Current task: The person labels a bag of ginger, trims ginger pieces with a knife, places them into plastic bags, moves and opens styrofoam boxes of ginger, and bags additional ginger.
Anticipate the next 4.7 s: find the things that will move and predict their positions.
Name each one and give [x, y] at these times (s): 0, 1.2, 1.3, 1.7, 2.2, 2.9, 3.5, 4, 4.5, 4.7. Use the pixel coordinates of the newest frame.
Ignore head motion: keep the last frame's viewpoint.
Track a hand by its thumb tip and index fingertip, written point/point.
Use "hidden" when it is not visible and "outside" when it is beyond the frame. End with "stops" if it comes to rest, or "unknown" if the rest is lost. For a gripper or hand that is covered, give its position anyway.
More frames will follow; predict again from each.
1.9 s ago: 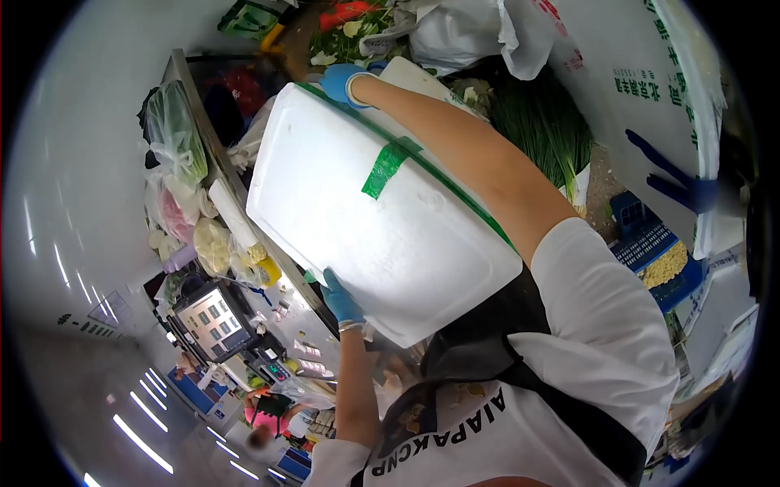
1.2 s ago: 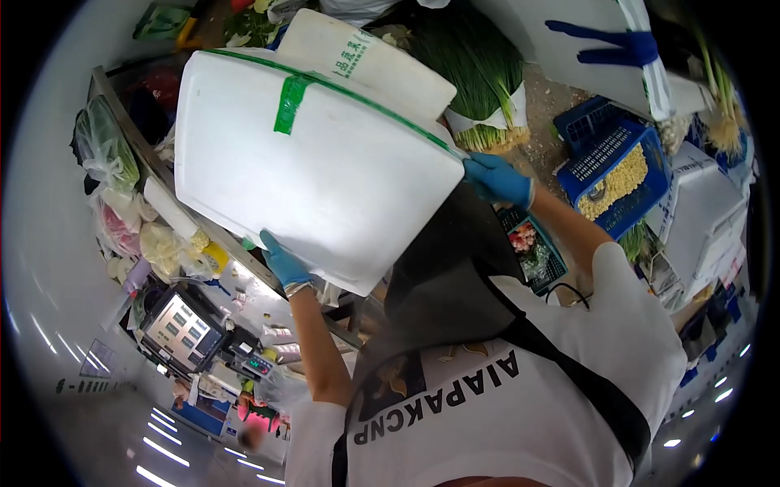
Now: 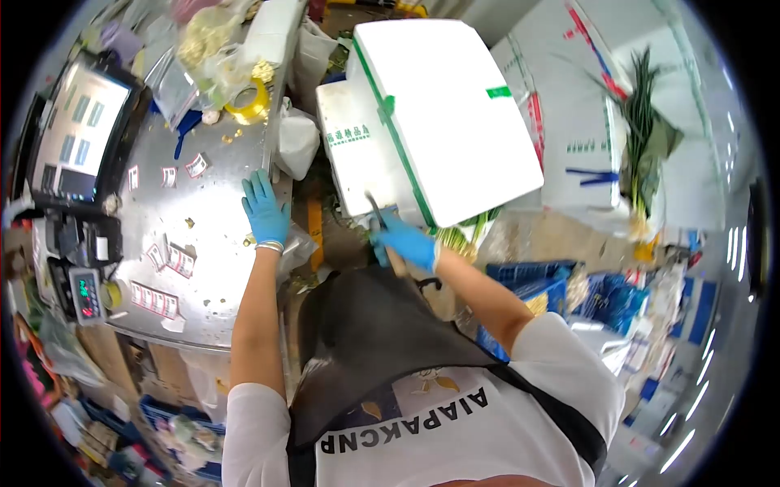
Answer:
white styrofoam box with green tape: [427, 128] [427, 128] [427, 128] [427, 128] [427, 128] [427, 128] [465, 124] [437, 120] stops
white styrofoam lid: [448, 119] [448, 119] [448, 119] [448, 119] [448, 119] [448, 119] [484, 111] outside outside outside
curved knife with wooden handle: [384, 231] [393, 162] [401, 180] [403, 189] [405, 201] hidden hidden hidden hidden hidden
left hand: [285, 202]/[261, 172] [278, 197]/[257, 169] [280, 198]/[258, 171] [287, 201]/[262, 173] [304, 199]/[278, 179] [369, 234]/[359, 220] [495, 178]/[463, 161] outside outside outside
right hand: [375, 233]/[371, 227] [387, 168]/[387, 171] [395, 191]/[397, 194] [446, 290]/[445, 292] [397, 214]/[400, 218] [454, 270]/[456, 274] [583, 153]/[570, 155] [526, 82]/[526, 81] [433, 44]/[432, 45] [387, 34]/[384, 33]

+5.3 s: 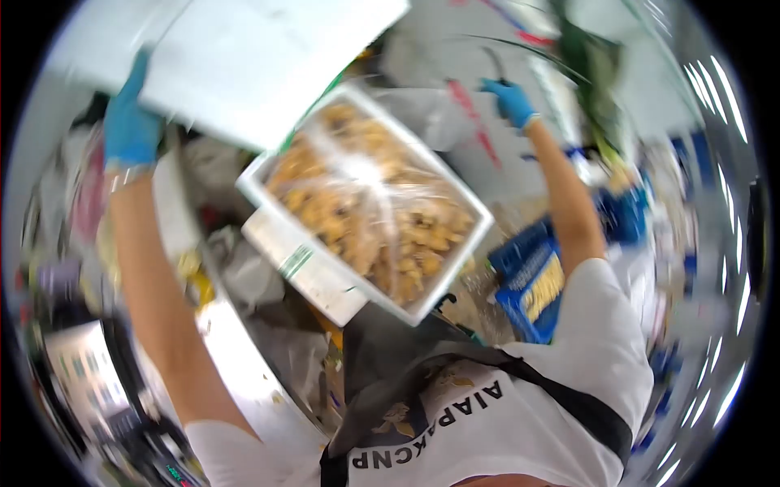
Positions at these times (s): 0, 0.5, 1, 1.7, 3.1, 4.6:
white styrofoam lid: [244, 55] [552, 179] [671, 266] hidden hidden hidden
curved knife with wooden handle: [500, 78] hidden hidden [490, 204] [518, 114] [471, 181]
clear plastic box liner: [366, 189] [366, 189] [366, 189] [380, 202] [386, 241] [380, 221]
left hand: [158, 90]/[149, 59] [531, 227]/[513, 216] [599, 284]/[593, 262] [385, 215]/[373, 208] [423, 320]/[424, 313] [418, 292]/[413, 283]
right hand: [486, 84]/[482, 88] [608, 254]/[607, 241] [638, 311]/[635, 308] [493, 216]/[478, 211] [506, 130]/[508, 126] [474, 199]/[456, 178]

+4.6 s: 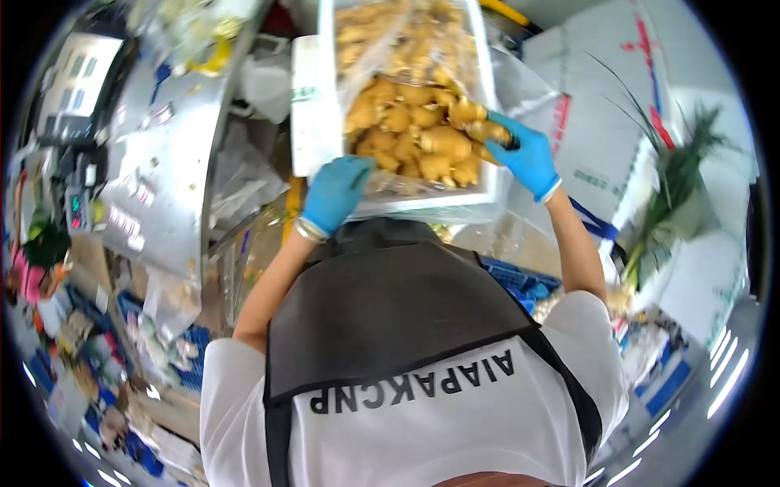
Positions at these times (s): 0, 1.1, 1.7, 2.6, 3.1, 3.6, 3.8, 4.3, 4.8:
curved knife with wooden handle: [503, 138] [307, 155] [142, 317] [163, 194] [186, 153] stops
clear plastic box liner: [396, 97] [362, 96] [362, 96] [362, 96] [362, 96] [362, 96] [362, 96] [362, 96] [392, 100]
large branched ginger root: [463, 131] [252, 210] [144, 339] hidden hidden hidden hidden hidden hidden
left hand: [368, 174]/[372, 163] [184, 298]/[189, 291] [177, 335]/[172, 330] [168, 349]/[174, 349] [147, 324]/[143, 324] [132, 278]/[124, 267] [170, 242]/[160, 225] [239, 208]/[239, 186] [346, 212]/[366, 198]
right hand: [492, 148]/[493, 118] [278, 193]/[274, 178] [144, 337]/[139, 323] [161, 210]/[147, 198] [170, 233]/[156, 210] [423, 181]/[441, 170] [459, 159]/[477, 165] [456, 153]/[471, 155] [376, 163]/[394, 168]

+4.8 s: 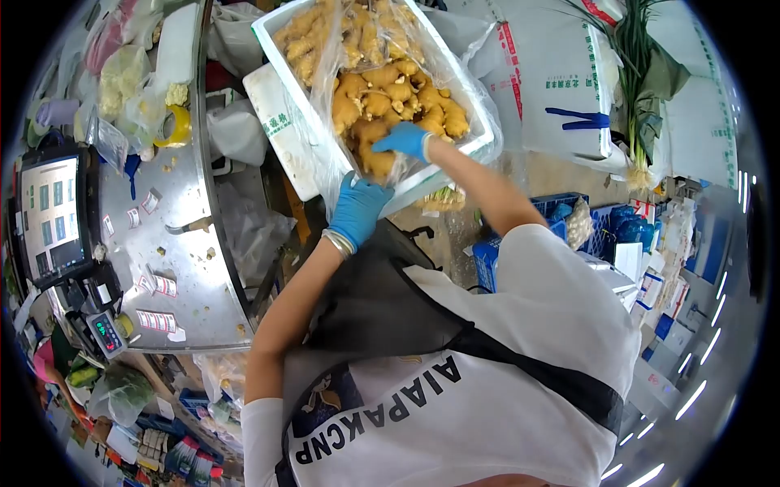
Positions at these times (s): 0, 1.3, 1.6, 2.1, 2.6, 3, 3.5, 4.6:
clear plastic box liner: [366, 88] [317, 109] stops
thick knobby ginger root: [374, 146] [223, 277] [214, 319] [233, 391] [253, 409] [265, 412] [202, 379] [363, 157]
left hand: [372, 205]/[385, 183] [192, 296]/[205, 273] [196, 343]/[204, 322] [223, 406]/[228, 395] [237, 418]/[239, 413] [248, 423]/[247, 417] [184, 397]/[181, 385] [311, 210]/[310, 195]
right hand: [377, 150]/[394, 148] [275, 176]/[273, 162] [209, 198]/[202, 169] [216, 405]/[221, 398] [231, 395]/[226, 386] [226, 398]/[221, 390] [203, 394]/[204, 384] [393, 137]/[393, 141]

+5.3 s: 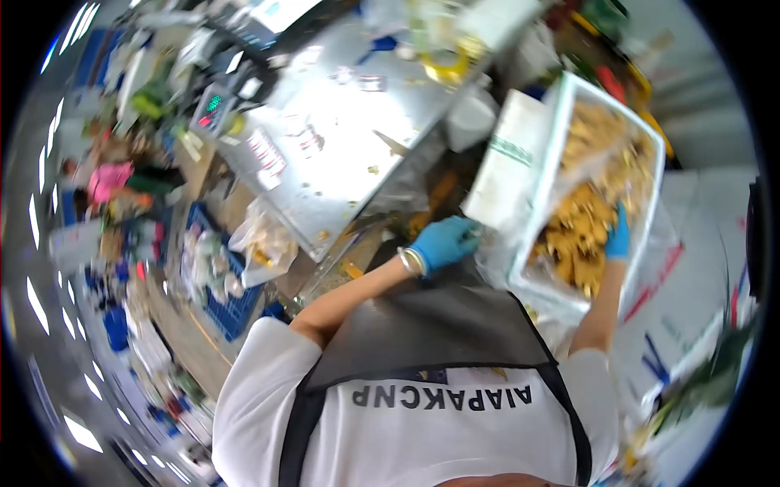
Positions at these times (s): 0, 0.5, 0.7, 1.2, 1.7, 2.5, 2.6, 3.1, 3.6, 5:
small ginger piece: hidden hidden [336, 186] [260, 263] hidden hidden hidden hidden hidden hidden
left hand: [476, 241]/[478, 226] [401, 218]/[408, 206] [336, 195]/[360, 190] [250, 256]/[253, 251] [243, 264]/[245, 261] [224, 291]/[224, 293] [220, 284]/[219, 285] [246, 245]/[240, 237] [319, 226]/[315, 213] [256, 273]/[256, 284]
right hand: [620, 210]/[616, 201] [521, 153]/[528, 141] [336, 186]/[340, 180] [253, 254]/[244, 234] [273, 190]/[279, 185] [231, 259]/[235, 254] [237, 262]/[241, 256] [374, 234]/[379, 221] [616, 284]/[619, 279] [258, 247]/[254, 243]

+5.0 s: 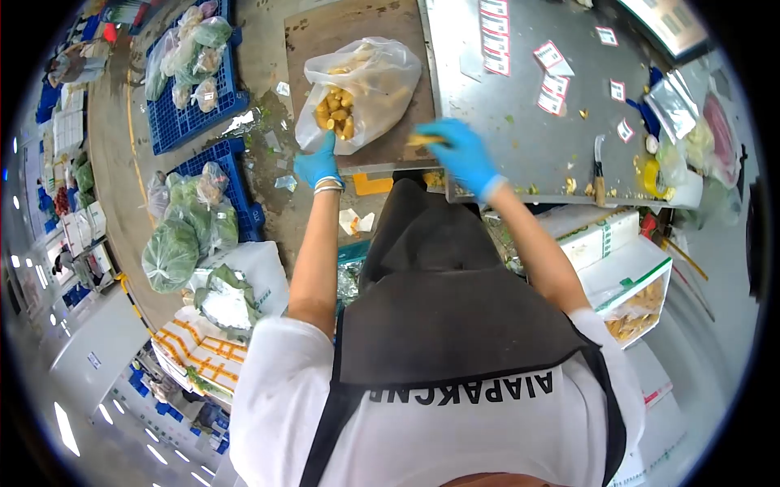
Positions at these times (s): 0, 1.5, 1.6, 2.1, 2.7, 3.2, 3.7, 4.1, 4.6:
translucent plastic bag of ginger: [357, 93] [343, 105] [346, 108] [354, 96] [362, 104] stops
red-bordered barcode label: [551, 57] [551, 57] [551, 57] [551, 57] [551, 57] [548, 57] [560, 84] [537, 156] [523, 120]
left hand: [329, 136]/[308, 146] [323, 123]/[326, 125] [326, 135]/[328, 140] [315, 110]/[315, 93] [339, 138]/[329, 134] [416, 101]/[413, 84] [559, 100]/[545, 86] [541, 146]/[534, 140] [434, 191]/[421, 152]
right hand: [439, 147]/[432, 134] [349, 92]/[352, 87] [360, 88]/[363, 88] [349, 89]/[339, 89] [356, 95]/[358, 89] [546, 47]/[557, 40] [573, 70]/[569, 67] [550, 141]/[550, 134] [536, 110]/[536, 113]

